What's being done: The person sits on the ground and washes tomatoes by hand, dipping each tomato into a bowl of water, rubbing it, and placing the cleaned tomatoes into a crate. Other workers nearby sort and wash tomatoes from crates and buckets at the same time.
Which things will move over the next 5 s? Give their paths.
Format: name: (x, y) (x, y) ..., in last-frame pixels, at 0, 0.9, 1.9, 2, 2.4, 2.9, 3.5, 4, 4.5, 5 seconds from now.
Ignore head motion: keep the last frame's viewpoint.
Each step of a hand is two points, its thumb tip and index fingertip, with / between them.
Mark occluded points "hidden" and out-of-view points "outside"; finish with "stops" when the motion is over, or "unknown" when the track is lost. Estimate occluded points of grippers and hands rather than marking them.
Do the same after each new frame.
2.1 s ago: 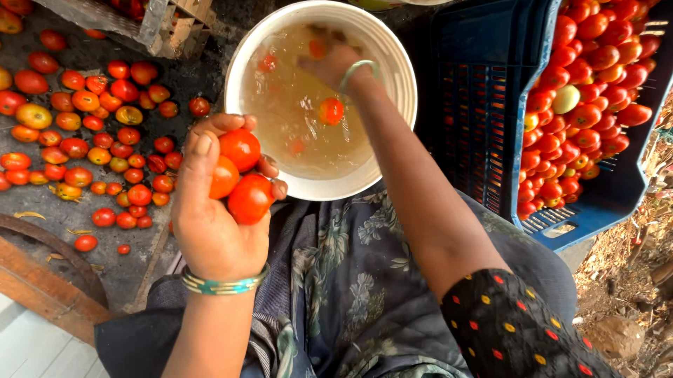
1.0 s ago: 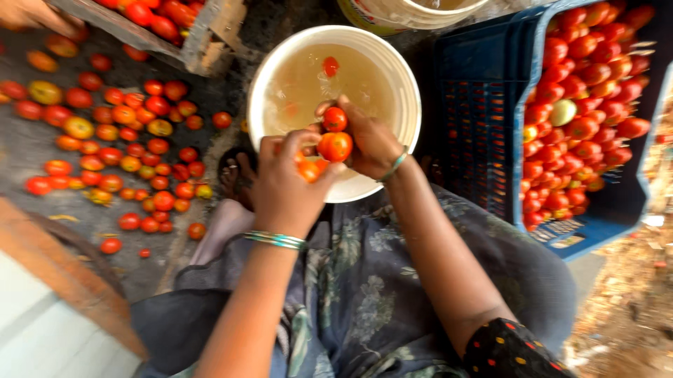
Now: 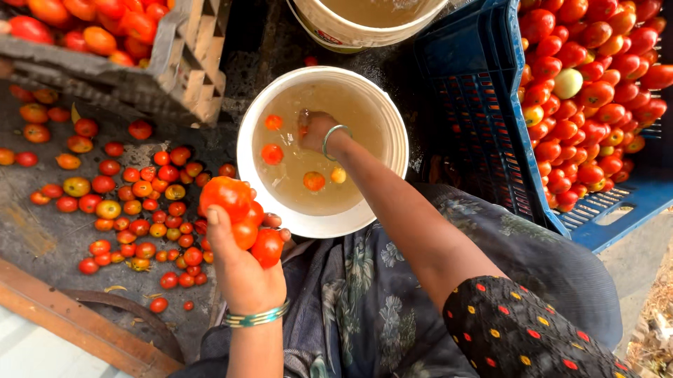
handful of red tomatoes: (242, 218) (244, 227) (296, 190) (288, 181) (303, 160) (590, 108) hidden hidden hidden hidden
handful of small red tomatoes: hidden (281, 195) (346, 152) (350, 149) (364, 175) (557, 136) hidden hidden hidden hidden
small orange-red tomato: hidden hidden hidden hidden hidden (297, 183) (297, 183) (297, 183) (309, 174) (322, 166)
pale yellow and red tomato pair: (326, 178) (326, 178) (326, 178) (326, 178) (326, 178) (326, 178) (326, 178) (342, 198) (348, 195) (358, 192)
left hand: (209, 212)/(239, 191) (204, 225)/(237, 196) (270, 170)/(293, 157) (266, 165)/(282, 151) (301, 143)/(285, 127) (590, 115)/(569, 58) (143, 145)/(156, 88) (108, 179)/(148, 141) (176, 155)/(198, 137) (262, 125)/(264, 110)
right hand: (301, 130)/(296, 120) (269, 184)/(268, 187) (363, 115)/(335, 135) (357, 124)/(337, 131) (396, 136)/(361, 154) (608, 150)/(561, 98) (381, 137)/(366, 133) (329, 200)/(330, 186) (304, 195)/(288, 180) (331, 182)/(325, 168)

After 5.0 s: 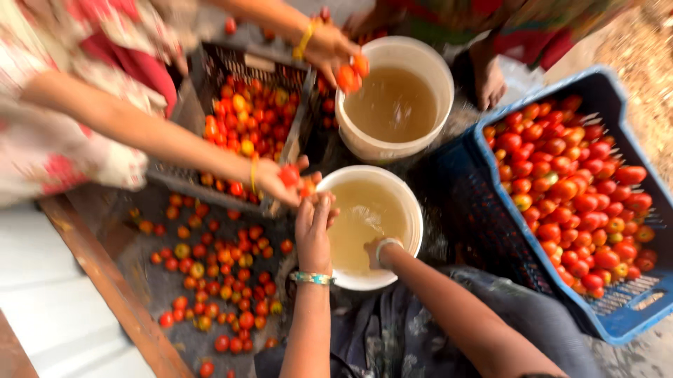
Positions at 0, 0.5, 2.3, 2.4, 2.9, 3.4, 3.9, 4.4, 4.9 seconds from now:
small orange-red tomato: (361, 240) (371, 234) (372, 278) (372, 278) (362, 280) (378, 274) (380, 275) (384, 276) (392, 275)
pale yellow and red tomato pair: (389, 260) (397, 248) (458, 295) (453, 292) (444, 295) (446, 285) (444, 288) (428, 298) (428, 299)
left hand: (323, 200)/(326, 193) (381, 238)/(370, 231) (362, 269)/(376, 262) (363, 276)/(378, 263) (357, 276)/(365, 274) (376, 277)/(386, 269) (375, 279)/(385, 260) (381, 284)/(392, 269) (392, 287)/(398, 260)
right hand: (369, 261)/(364, 250) (376, 253)/(385, 235) (425, 269)/(430, 268) (422, 272)/(426, 270) (439, 260)/(423, 259) (457, 258)/(430, 249) (450, 251)/(422, 257) (402, 294)/(406, 281) (402, 304)/(402, 272)

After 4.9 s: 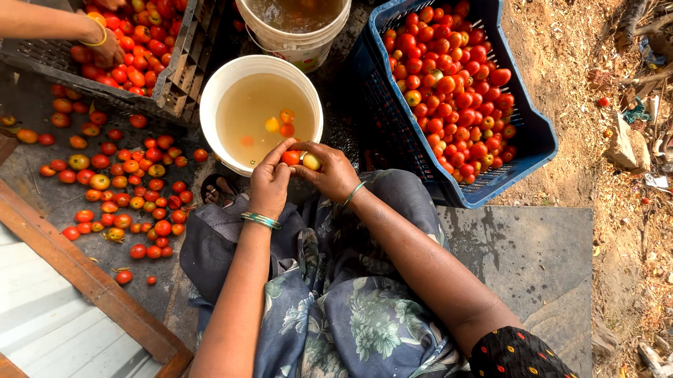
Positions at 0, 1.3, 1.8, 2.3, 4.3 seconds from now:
pale yellow and red tomato pair: (311, 163) (319, 163) (318, 165) (321, 160) (382, 209)
left hand: (287, 164)/(292, 140) (298, 164)/(287, 149) (299, 165)/(286, 153) (296, 160)/(281, 143) (153, 171)/(146, 158)
right hand: (290, 171)/(292, 146) (302, 165)/(296, 137) (302, 159)/(296, 143) (311, 144)/(305, 140) (374, 189)/(372, 183)

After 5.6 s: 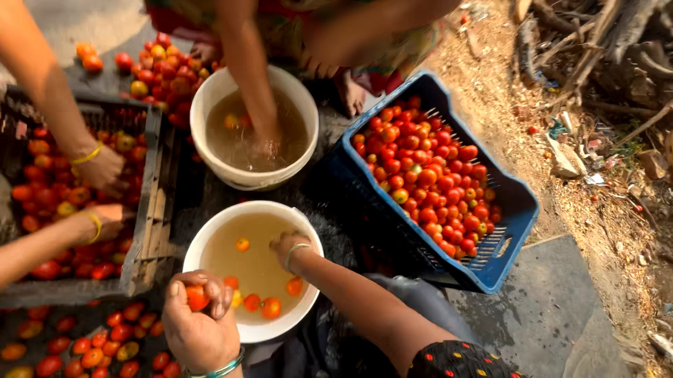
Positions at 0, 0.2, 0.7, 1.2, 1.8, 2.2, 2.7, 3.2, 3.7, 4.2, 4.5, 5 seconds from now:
small orange-red tomato: (196, 297) (161, 305) (146, 315) (129, 294) (142, 321) (134, 325) (147, 311) (147, 311) (154, 308) (208, 279) (199, 272) (188, 296)
pale yellow and red tomato pair: hidden hidden (282, 250) (412, 183) hidden hidden hidden hidden hidden hidden hidden hidden
handful of mixed-size red tomatoes: hidden hidden hidden hidden hidden (283, 307) (274, 311) (285, 305) (291, 301) (253, 276) (246, 263) (227, 269)
left hand: (173, 286)/(196, 282) (139, 306)/(152, 291) (111, 315)/(129, 297) (116, 314)/(111, 291) (104, 321)/(132, 315) (93, 327)/(125, 320) (107, 310)/(140, 306) (113, 308)/(142, 305) (128, 294)/(147, 287) (258, 293)/(235, 270) (246, 281)/(224, 261) (208, 266)/(194, 260)
right hand: (285, 261)/(269, 250) (280, 290)/(276, 288) (257, 249)/(260, 255) (391, 200)/(395, 182) (232, 297)/(231, 275) (255, 303)/(264, 300) (257, 320)/(252, 311) (257, 293)/(264, 307) (263, 299)/(269, 299) (248, 249)/(228, 263) (245, 233)/(221, 245) (232, 270)/(216, 254)

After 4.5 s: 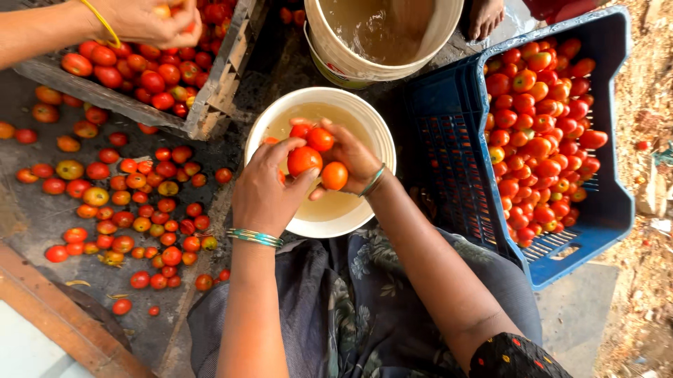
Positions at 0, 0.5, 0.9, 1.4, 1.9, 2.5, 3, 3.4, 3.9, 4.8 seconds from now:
small orange-red tomato: (269, 143) (256, 163) (256, 155) (294, 186) (309, 171) (252, 163) (224, 175) (265, 201) (203, 208) (114, 218)
handful of mixed-size red tomatoes: (316, 154) (297, 152) (297, 145) (546, 118) (628, 139) outside (269, 142) (310, 175) (325, 164) (339, 155)
left hand: (313, 173)/(297, 143) (286, 141)/(272, 127) (275, 134)/(273, 123) (299, 142)/(310, 124) (324, 131)/(327, 116) (235, 122)/(242, 110) (275, 162)/(216, 111) (251, 170)/(254, 137) (300, 157)/(306, 139) (63, 177)/(79, 184)
right hand: (325, 122)/(293, 123) (301, 155)/(285, 131) (292, 151)/(279, 124) (594, 111)/(548, 87) outside/(657, 118) outside (250, 88)/(247, 131) (333, 131)/(303, 146) (310, 194)/(307, 135) (331, 178)/(325, 130)

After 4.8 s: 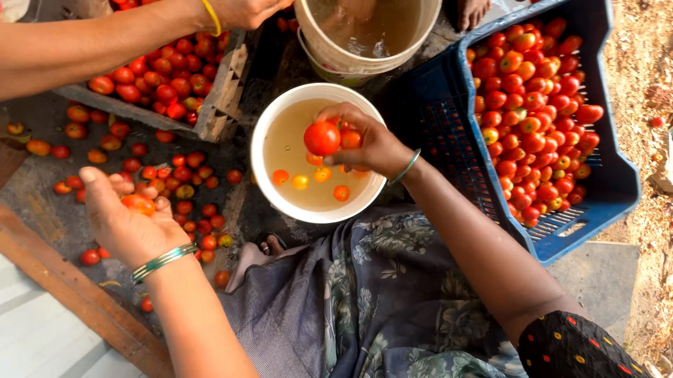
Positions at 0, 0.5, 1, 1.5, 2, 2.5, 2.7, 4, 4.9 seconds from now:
small orange-red tomato: (138, 205) (141, 214) (170, 207) (199, 190) (230, 172) (227, 168) (224, 176) (241, 186) (251, 176)
handful of mixed-size red tomatoes: (332, 141) (326, 134) (344, 135) (323, 163) (355, 136) (398, 128) hidden hidden hidden
few small red tomatoes: hidden hidden hidden hidden hidden hidden hidden (326, 125) (349, 160)
left hand: (95, 169)/(108, 176) (126, 178)/(61, 164) (161, 170)/(124, 156) (197, 155)/(168, 140) (223, 134)/(199, 118) (218, 132)/(194, 117) (214, 139)/(195, 126) (236, 152)/(224, 140) (245, 139)/(235, 131)
right hand: (327, 162)/(318, 118) (327, 144)/(315, 115) (322, 140)/(329, 132) (316, 136)/(307, 160) (356, 131)/(333, 126) (394, 152)/(401, 123) (469, 140)/(484, 100) (332, 138)/(330, 121) (343, 135)/(338, 145)

